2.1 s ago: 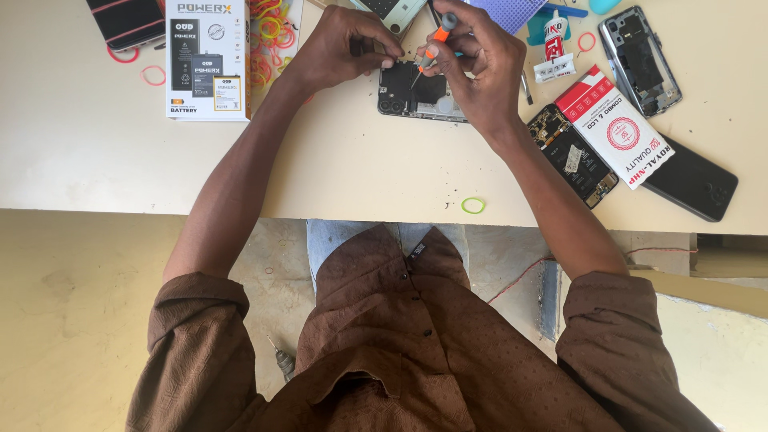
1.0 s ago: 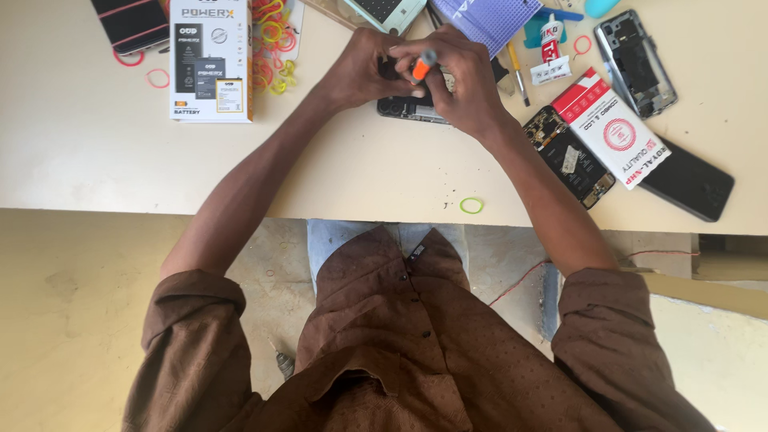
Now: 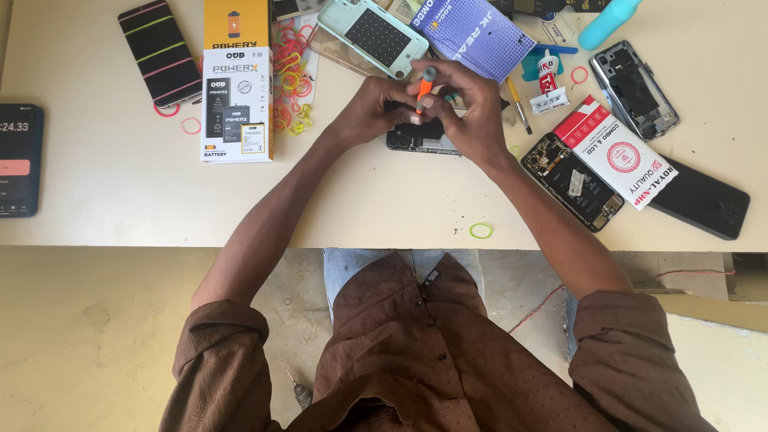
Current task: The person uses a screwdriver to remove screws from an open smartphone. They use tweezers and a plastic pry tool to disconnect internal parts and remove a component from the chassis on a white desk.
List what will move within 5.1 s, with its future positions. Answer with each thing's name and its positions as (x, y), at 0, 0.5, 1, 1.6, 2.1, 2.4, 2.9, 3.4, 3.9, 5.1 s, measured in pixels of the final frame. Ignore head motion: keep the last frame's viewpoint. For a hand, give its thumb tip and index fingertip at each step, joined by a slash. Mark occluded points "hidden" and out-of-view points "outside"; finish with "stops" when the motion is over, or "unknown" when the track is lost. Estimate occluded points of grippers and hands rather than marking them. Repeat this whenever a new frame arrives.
orange and grey screwdriver: (425, 90) (430, 88) (430, 88) (428, 89) (423, 93) (426, 92) (458, 57) (454, 75) (453, 57) hidden
black tweezers: (431, 59) (431, 59) (431, 59) (431, 59) (431, 59) (431, 59) (431, 59) (431, 59) (434, 60) (469, 83)
left hand: (420, 123)/(430, 111) (424, 121)/(418, 110) (422, 122)/(419, 107) (420, 123)/(420, 112) (416, 128)/(418, 111) (415, 125)/(418, 111) (404, 128)/(417, 122) (404, 121)/(410, 118) (406, 123)/(408, 116) (412, 100)/(414, 107)
right hand: (420, 97)/(418, 66) (418, 99)/(420, 59) (411, 94)/(416, 60) (416, 102)/(419, 53) (409, 103)/(416, 61) (409, 103)/(412, 67) (453, 74)/(450, 31) (446, 89)/(452, 74) (445, 75)/(451, 71) (437, 101)/(444, 86)

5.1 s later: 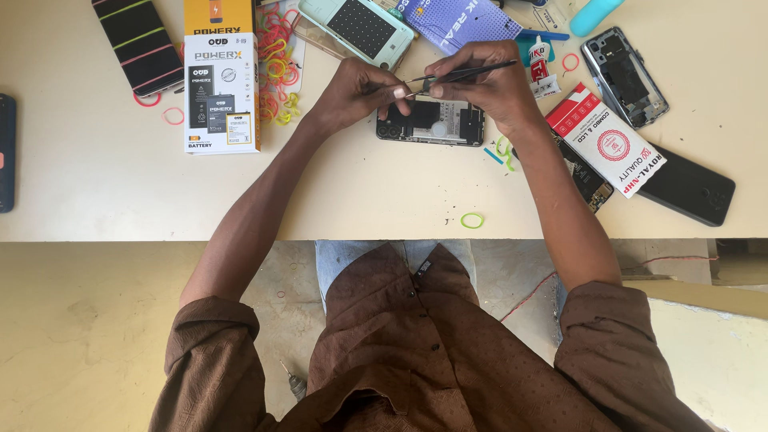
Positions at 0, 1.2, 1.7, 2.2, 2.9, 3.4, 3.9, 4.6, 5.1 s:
black tweezers: (468, 72) (446, 102) (438, 92) (431, 107) (435, 111) (436, 109) (438, 97) (465, 64) (481, 76)
left hand: (407, 90)/(410, 98) (406, 88)/(409, 83) (407, 95)/(406, 93) (406, 95)/(405, 93) (400, 110)/(405, 101) (400, 115)/(406, 108) (395, 90)/(396, 84) (362, 38)/(363, 26) (394, 72)/(397, 63)
right hand: (433, 91)/(440, 76) (437, 106)/(430, 96) (440, 98)/(423, 72) (433, 108)/(427, 105) (426, 115)/(425, 107) (422, 118)/(422, 104) (423, 104)/(424, 88) (465, 67)/(459, 55) (434, 76)/(448, 59)

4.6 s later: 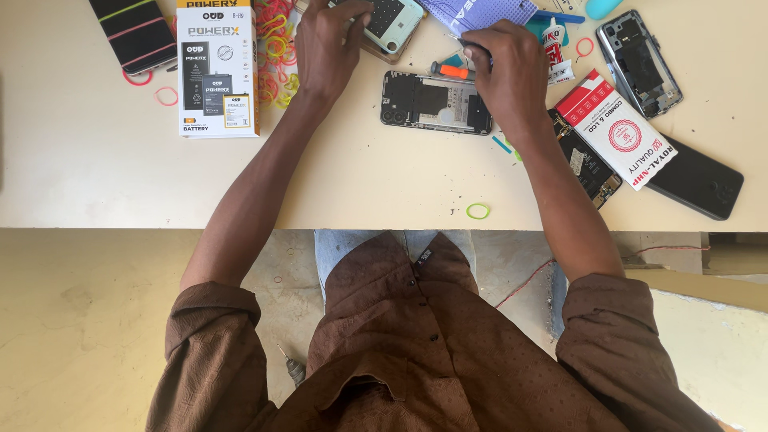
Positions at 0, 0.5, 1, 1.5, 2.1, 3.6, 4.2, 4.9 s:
open smartphone with exposed battery: (436, 103) (436, 103) (430, 103) (430, 105) (430, 104) (437, 72) (409, 85) (412, 88)
orange and grey screwdriver: (454, 71) (450, 57) (424, 71) (420, 78) (436, 56) hidden (471, 76) (471, 76)
black tweezers: (473, 48) (484, 56) (503, 70) stops
left hand: (365, 18)/(367, 4) (398, 55)/(402, 46) (395, 46)/(394, 61) (396, 36)/(389, 63) (385, 22)/(380, 50) (434, 75)/outside (417, 60)/(401, 18) (377, 26)/(430, 19)
right hand: (472, 51)/(467, 38) (440, 61)/(455, 42) (427, 66)/(423, 35) (422, 74)/(415, 44) (439, 51)/(435, 27) (446, 51)/(443, 49) (415, 100)/(433, 52) (445, 57)/(436, 56)

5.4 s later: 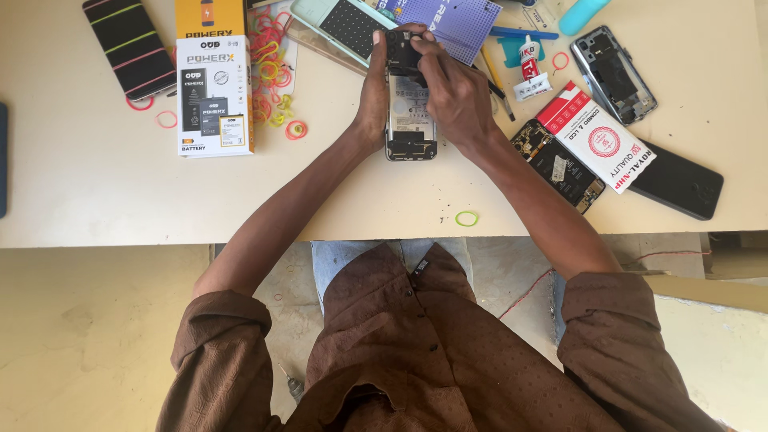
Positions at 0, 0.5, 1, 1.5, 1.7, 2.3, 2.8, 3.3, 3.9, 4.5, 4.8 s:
left hand: (375, 36)/(425, 35) (372, 36)/(428, 27) (384, 36)/(435, 24) (390, 40)/(440, 30) (392, 38)/(441, 32) (380, 33)/(440, 28) (381, 35)/(438, 18) (382, 34)/(441, 20) (379, 38)/(439, 21) (413, 55)/(415, 17) (416, 62)/(412, 26)
right hand: (440, 63)/(427, 55) (466, 36)/(457, 25) (429, 80)/(434, 41) (429, 76)/(427, 45) (428, 78)/(428, 47) (454, 53)/(445, 34) (462, 53)/(453, 38) (468, 48)/(460, 28) (465, 47)/(456, 29) (461, 81)/(479, 76) (472, 80)/(487, 77)

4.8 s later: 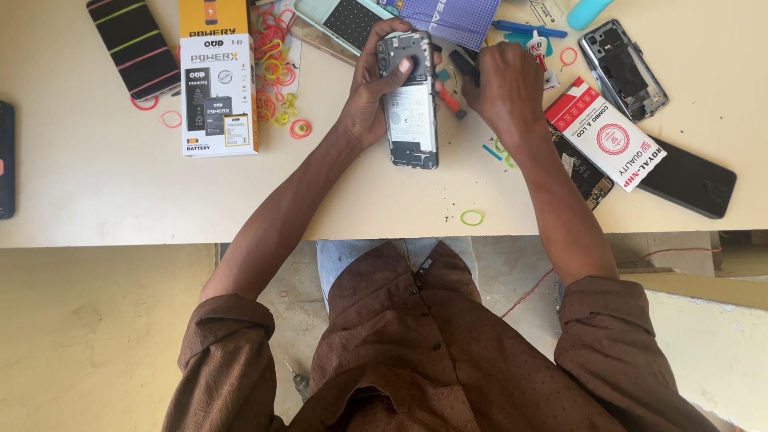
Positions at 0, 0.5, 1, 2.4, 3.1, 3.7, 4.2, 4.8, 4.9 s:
open smartphone with exposed battery: (409, 100) (405, 107) (417, 99) (414, 99) (417, 107) (420, 111) (418, 116) stops
dark-handled pry tool: (466, 66) (517, 32) (493, 69) (501, 68) (494, 64) (501, 89) (508, 82) (509, 67) (507, 63)
left hand: (411, 65)/(407, 28) (409, 71)/(409, 32) (408, 76)/(399, 40) (429, 89)/(401, 29) (432, 95)/(410, 34) (432, 99)/(415, 46) (434, 108)/(415, 50) (439, 112)/(419, 44) (438, 109)/(419, 42)
right hand: (472, 79)/(487, 75) (485, 29)/(496, 18) (445, 68)/(466, 43) (449, 63)/(457, 58) (443, 73)/(449, 59) (447, 71)/(460, 60) (449, 73)/(458, 62) (455, 71)/(458, 63) (455, 69)/(457, 61)

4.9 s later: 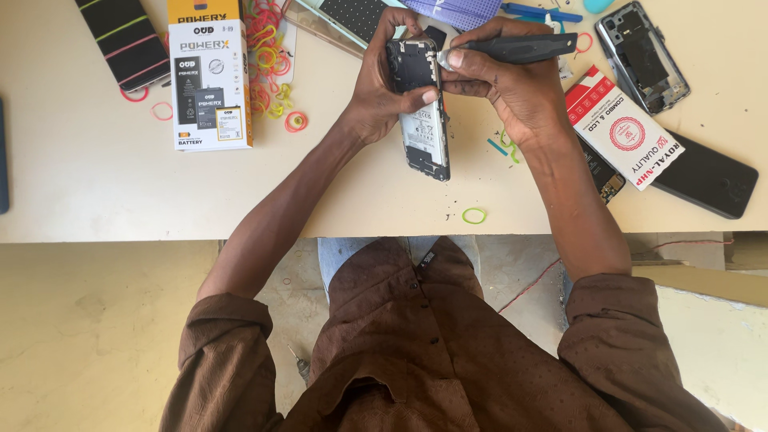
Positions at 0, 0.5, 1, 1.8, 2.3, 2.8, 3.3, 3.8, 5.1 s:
open smartphone with exposed battery: (419, 109) (415, 90) (416, 94) (420, 88) (412, 90) (408, 89) (412, 92) (406, 86) (401, 91)
dark-handled pry tool: (510, 49) (504, 80) (503, 62) (504, 52) (517, 44) (457, 66) stops
left hand: (438, 99)/(417, 27) (422, 83)/(403, 25) (426, 88)/(397, 17) (429, 80)/(399, 18) (423, 65)/(406, 14) (419, 63)/(401, 16) (422, 72)/(404, 18) (377, 26)/(412, 1) (376, 28)/(423, 24)
right hand: (454, 56)/(457, 48) (445, 65)/(455, 53) (452, 65)/(455, 54) (455, 59)/(460, 49) (465, 37)/(467, 30) (463, 56)/(488, 10) (420, 68)/(434, 16) (423, 60)/(440, 13) (422, 67)/(441, 23)

